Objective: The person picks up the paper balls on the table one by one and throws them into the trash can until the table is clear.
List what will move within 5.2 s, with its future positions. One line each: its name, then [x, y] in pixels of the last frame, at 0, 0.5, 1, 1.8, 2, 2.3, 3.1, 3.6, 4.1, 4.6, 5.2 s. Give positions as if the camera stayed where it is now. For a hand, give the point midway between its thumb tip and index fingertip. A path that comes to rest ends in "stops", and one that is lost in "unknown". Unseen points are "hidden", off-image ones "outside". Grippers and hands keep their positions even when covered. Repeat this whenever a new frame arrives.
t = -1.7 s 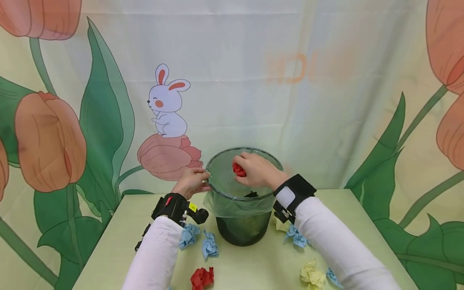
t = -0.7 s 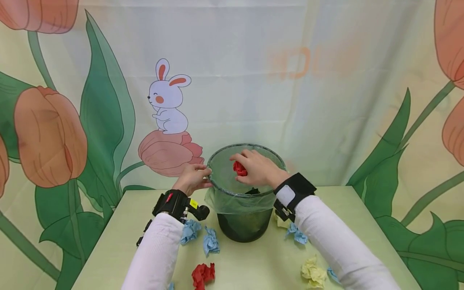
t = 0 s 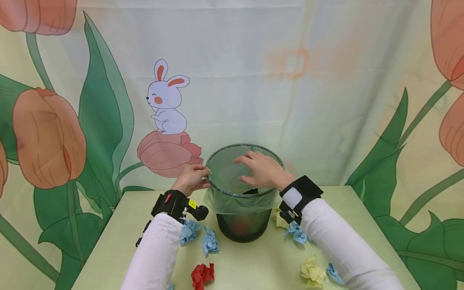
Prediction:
right hand: [232, 168] [252, 170] [267, 175] [274, 204] [275, 214] [277, 228] [278, 259] [281, 260] [285, 255] [286, 257] [284, 246]

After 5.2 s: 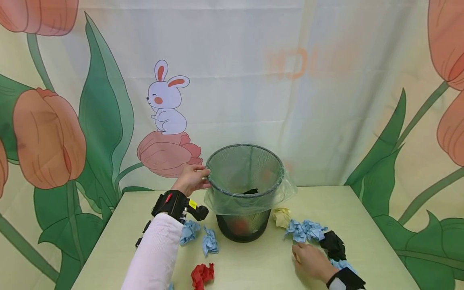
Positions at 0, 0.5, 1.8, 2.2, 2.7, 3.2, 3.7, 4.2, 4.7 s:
yellow crumpled paper ball: hidden [286, 251] [262, 235] [256, 229] [251, 211] [252, 186] [251, 173] [248, 163] [249, 154]
right hand: [283, 246] [272, 240] [249, 228] [245, 222] [240, 204] [240, 183] [239, 173] [238, 165] [238, 158]

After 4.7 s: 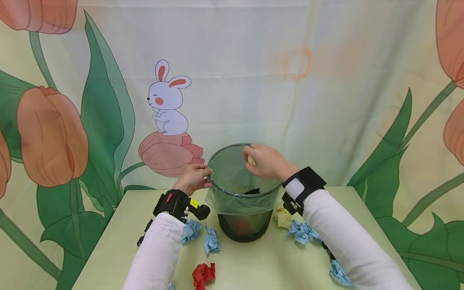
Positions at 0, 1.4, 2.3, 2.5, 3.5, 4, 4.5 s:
right hand: [240, 161] [247, 164] [282, 174] [285, 178] [297, 218] [307, 241] [312, 263]

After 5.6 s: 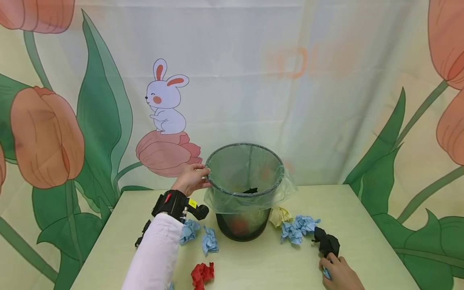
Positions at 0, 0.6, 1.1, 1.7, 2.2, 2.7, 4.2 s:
blue crumpled paper ball: [327, 273] [322, 256] [320, 232] [317, 211] [313, 189] [303, 172] [262, 160]
right hand: [306, 260] [302, 242] [302, 223] [299, 203] [295, 185] [287, 169] [250, 158]

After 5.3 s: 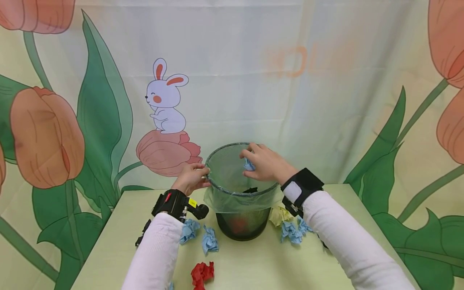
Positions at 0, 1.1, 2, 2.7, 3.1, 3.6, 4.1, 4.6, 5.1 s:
right hand: [236, 163] [257, 155] [280, 166] [289, 184] [295, 195] [304, 208] [305, 224] [302, 229] [302, 232]

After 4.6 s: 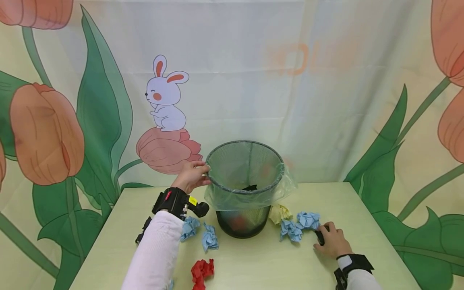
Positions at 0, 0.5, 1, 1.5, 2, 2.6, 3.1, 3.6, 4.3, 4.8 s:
black crumpled paper ball: [320, 237] [320, 239] [319, 240] [323, 230] [322, 209] [319, 189] [308, 170] [297, 156] [279, 149] [264, 150]
right hand: [302, 227] [301, 230] [303, 231] [306, 221] [306, 203] [301, 184] [292, 168] [282, 156] [265, 148] [253, 149]

